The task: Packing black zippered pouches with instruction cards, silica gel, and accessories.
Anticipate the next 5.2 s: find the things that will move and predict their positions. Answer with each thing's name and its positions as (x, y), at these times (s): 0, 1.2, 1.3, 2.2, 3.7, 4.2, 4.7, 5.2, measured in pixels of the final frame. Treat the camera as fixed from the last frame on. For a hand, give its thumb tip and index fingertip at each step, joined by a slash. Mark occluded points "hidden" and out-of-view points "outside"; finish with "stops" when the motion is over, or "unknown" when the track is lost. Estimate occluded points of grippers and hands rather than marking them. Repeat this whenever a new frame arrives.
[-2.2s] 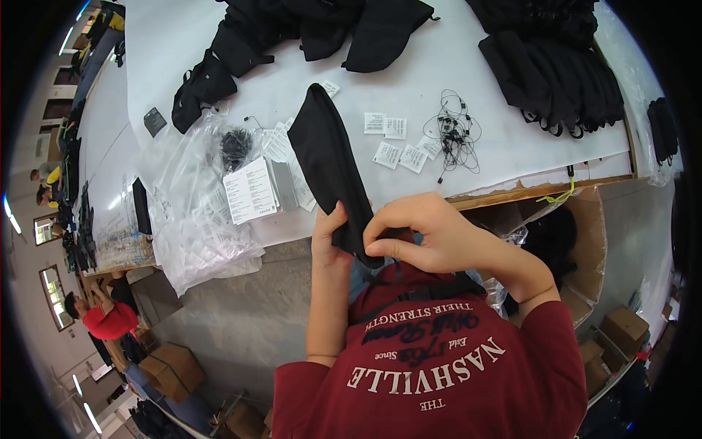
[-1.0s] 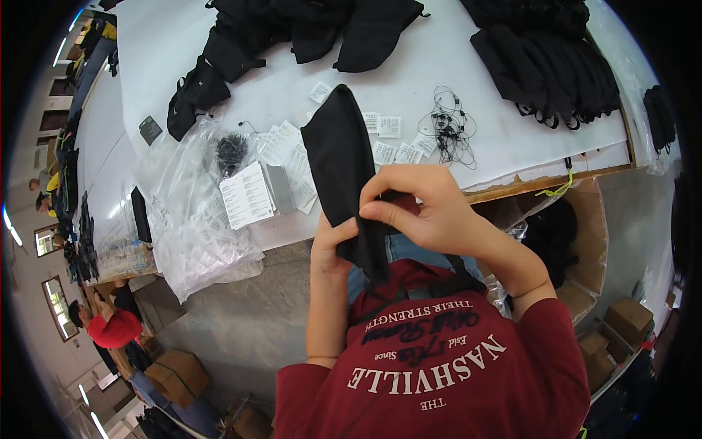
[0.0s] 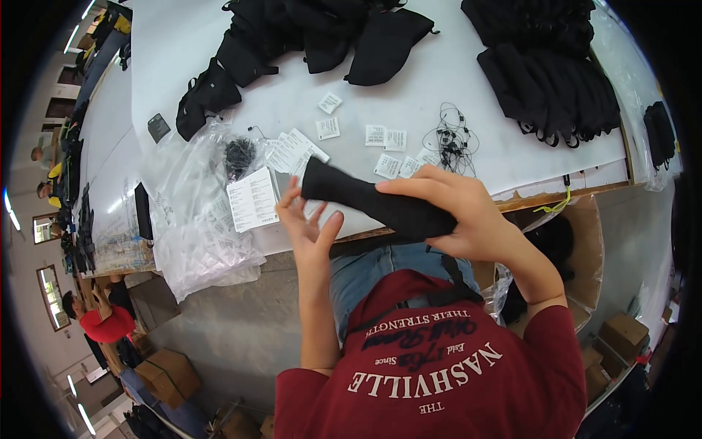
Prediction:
black zippered pouch: (378, 201) (470, 77) (480, 70) (490, 79) stops
folded black and white instruction card: (252, 200) (252, 200) (252, 200) (252, 200) (256, 198) (346, 211) (363, 215) (375, 236)
black tag string: hidden hidden hidden hidden (462, 98) (399, 199) (388, 195) (394, 216)
left hand: (340, 217)/(305, 184) (365, 233)/(372, 208) (371, 233)/(382, 213) (376, 231)/(390, 223) (243, 196)/(227, 197) (375, 221)/(351, 187) (370, 203)/(362, 199) (362, 220)/(370, 218)
right hand: (420, 231)/(387, 192) (487, 94)/(478, 95) (481, 108)/(482, 105) (472, 155)/(487, 124) (469, 88)/(474, 91) (387, 193)/(392, 187) (389, 200)/(396, 194) (397, 217)/(406, 207)

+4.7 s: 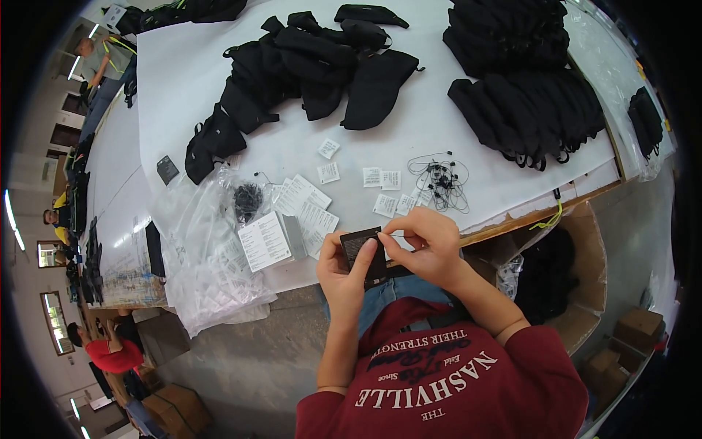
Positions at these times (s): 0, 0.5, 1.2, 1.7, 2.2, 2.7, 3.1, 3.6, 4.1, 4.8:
black zippered pouch: hidden hidden hidden hidden (249, 27) (397, 146) (392, 147) (407, 176) (400, 180) (401, 181)
black zippered pouch: hidden hidden hidden hidden (308, 21) (308, 133) stops
black zippered pouch: hidden hidden hidden hidden (323, 60) (327, 103) (332, 164) stops
folded black and white instruction card: (363, 254) (374, 271) (408, 246) (401, 260) (396, 260) (408, 270) (408, 273) (431, 236) (415, 242) (387, 251)
black tag string: (384, 234) (391, 252) hidden hidden (387, 225) (393, 247) (407, 251) (407, 222) (400, 231) (389, 246)
left hand: (369, 242)/(361, 239) (363, 257)/(369, 255) (369, 124)/(363, 120) (311, 76)/(274, 97) (302, 81)/(284, 77) (341, 173)/(360, 138) (428, 193)/(440, 182) (393, 225)/(382, 224) (370, 238)/(368, 233) (381, 254)/(377, 249)
right hand: (385, 238)/(391, 233) (393, 253)/(401, 243) (409, 209)/(407, 219) (394, 229)/(396, 237) (394, 229)/(396, 236) (402, 246)/(406, 253) (417, 255)/(418, 261) (415, 222)/(416, 221) (388, 241)/(389, 237) (401, 233)/(404, 234)

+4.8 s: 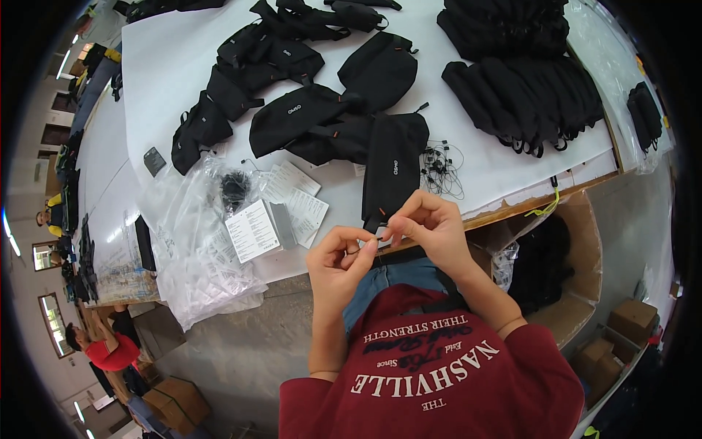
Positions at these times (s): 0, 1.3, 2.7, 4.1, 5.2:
black zippered pouch: (394, 167) (393, 170) (388, 230) (353, 226) (364, 255)
folded black and white instruction card: (378, 240) hidden hidden (408, 217) (391, 195)
black tag string: (381, 235) (367, 240) hidden hidden hidden
left hand: (372, 243)/(369, 238) (374, 240)/(369, 239) (374, 247)/(383, 235) (350, 256)/(338, 250) (355, 277)/(345, 270)
right hand: (394, 221)/(397, 222) (380, 232)/(391, 234) (412, 235)/(416, 227) (394, 231)/(391, 195) (397, 185)/(381, 194)

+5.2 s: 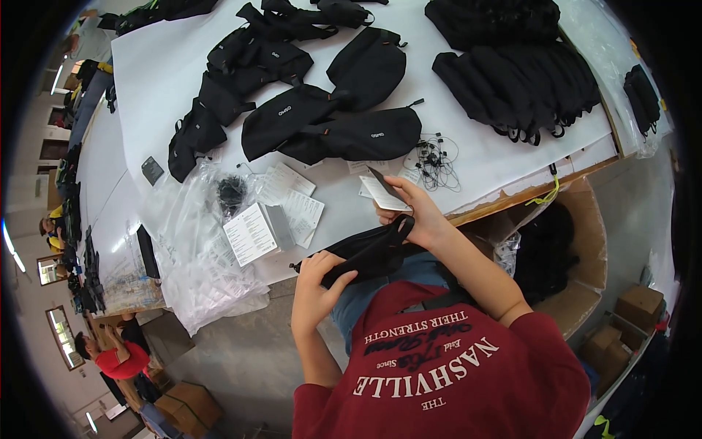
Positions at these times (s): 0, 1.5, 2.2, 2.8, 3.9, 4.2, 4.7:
black zippered pouch: (362, 252) (380, 218) (332, 210) (360, 228) (368, 235) (391, 239) (434, 86)
left hand: (353, 275)/(343, 268) (365, 209)/(354, 188) (325, 217)/(313, 197) (363, 225)/(361, 203) (330, 239)/(316, 217) (356, 250)/(346, 217) (332, 233)/(347, 223)
right hand: (391, 180)/(375, 191) (416, 237)/(422, 227) (411, 195)/(391, 199) (393, 184)/(395, 172) (417, 229)/(409, 205) (426, 246)/(412, 215) (454, 91)/(452, 91)

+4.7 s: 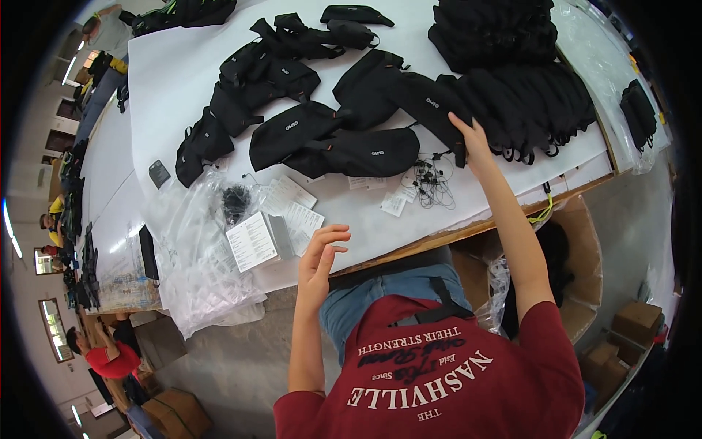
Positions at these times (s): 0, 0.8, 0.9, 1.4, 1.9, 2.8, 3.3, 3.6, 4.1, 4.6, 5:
folded black and white instruction card: (251, 241) (251, 241) (251, 241) (248, 240) (256, 262) (331, 277) (334, 277) (340, 276) (353, 291) (358, 285) (370, 271)
black tag string: hidden hidden hidden (455, 170) (434, 137) (354, 251) (355, 252) (355, 250) hidden hidden hidden
left hand: (331, 244)/(346, 236) (233, 251)/(218, 243) (233, 249)/(211, 245) (247, 248)/(230, 242) (252, 266)/(240, 260) (346, 269)/(338, 263) (345, 268)/(338, 258) (353, 268)/(343, 257) (355, 265)/(356, 259) (363, 260)/(360, 254) (359, 246)/(358, 247)
right hand: (452, 112)/(451, 112) (459, 171)/(464, 157) (455, 188)/(460, 180) (462, 173)/(466, 173) (471, 113)/(468, 122) (360, 257)/(362, 251) (362, 259)/(365, 251) (362, 254)/(364, 247) (369, 271)/(370, 262) (375, 266)/(376, 258) (371, 254)/(373, 253)

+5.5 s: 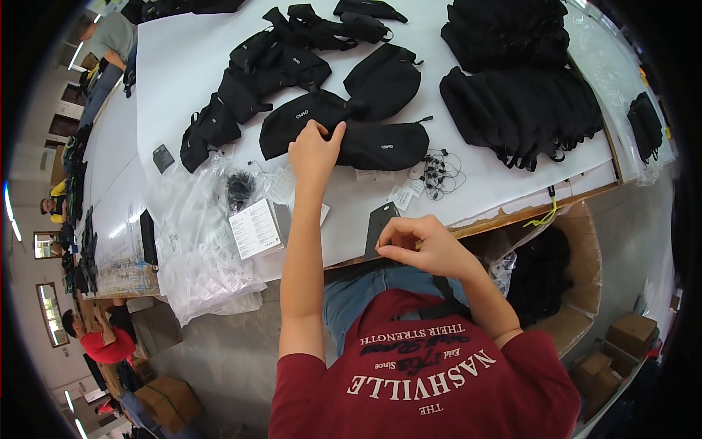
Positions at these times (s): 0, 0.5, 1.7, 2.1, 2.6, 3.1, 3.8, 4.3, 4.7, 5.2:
black zippered pouch: (382, 145) (388, 170) (386, 187) (388, 189) (389, 189) (386, 191) (393, 222) (383, 235) (363, 231) (367, 221)
folded black and white instruction card: (382, 227) (384, 232) (382, 247) (394, 250) (400, 254) (406, 257) hidden hidden hidden (485, 218)
black tag string: hidden hidden (377, 232) (394, 238) (391, 243) (399, 235) hidden hidden hidden hidden
left hand: (342, 127)/(321, 137) (358, 206)/(341, 201) (345, 238)/(344, 236) (379, 248)/(376, 243) (386, 249)/(382, 246) (400, 273)/(395, 269) (384, 247)/(388, 228) (373, 261)/(380, 244) (368, 252)/(366, 225) (372, 243)/(371, 211)
right hand: (384, 252)/(388, 249) (384, 234)/(388, 232) (406, 226)/(411, 222) (408, 223)/(407, 219) (395, 242)/(401, 227) (389, 221)/(394, 213) (413, 230)/(415, 223) (394, 226)/(394, 217) (411, 231)/(418, 201) (477, 208)/(479, 200)

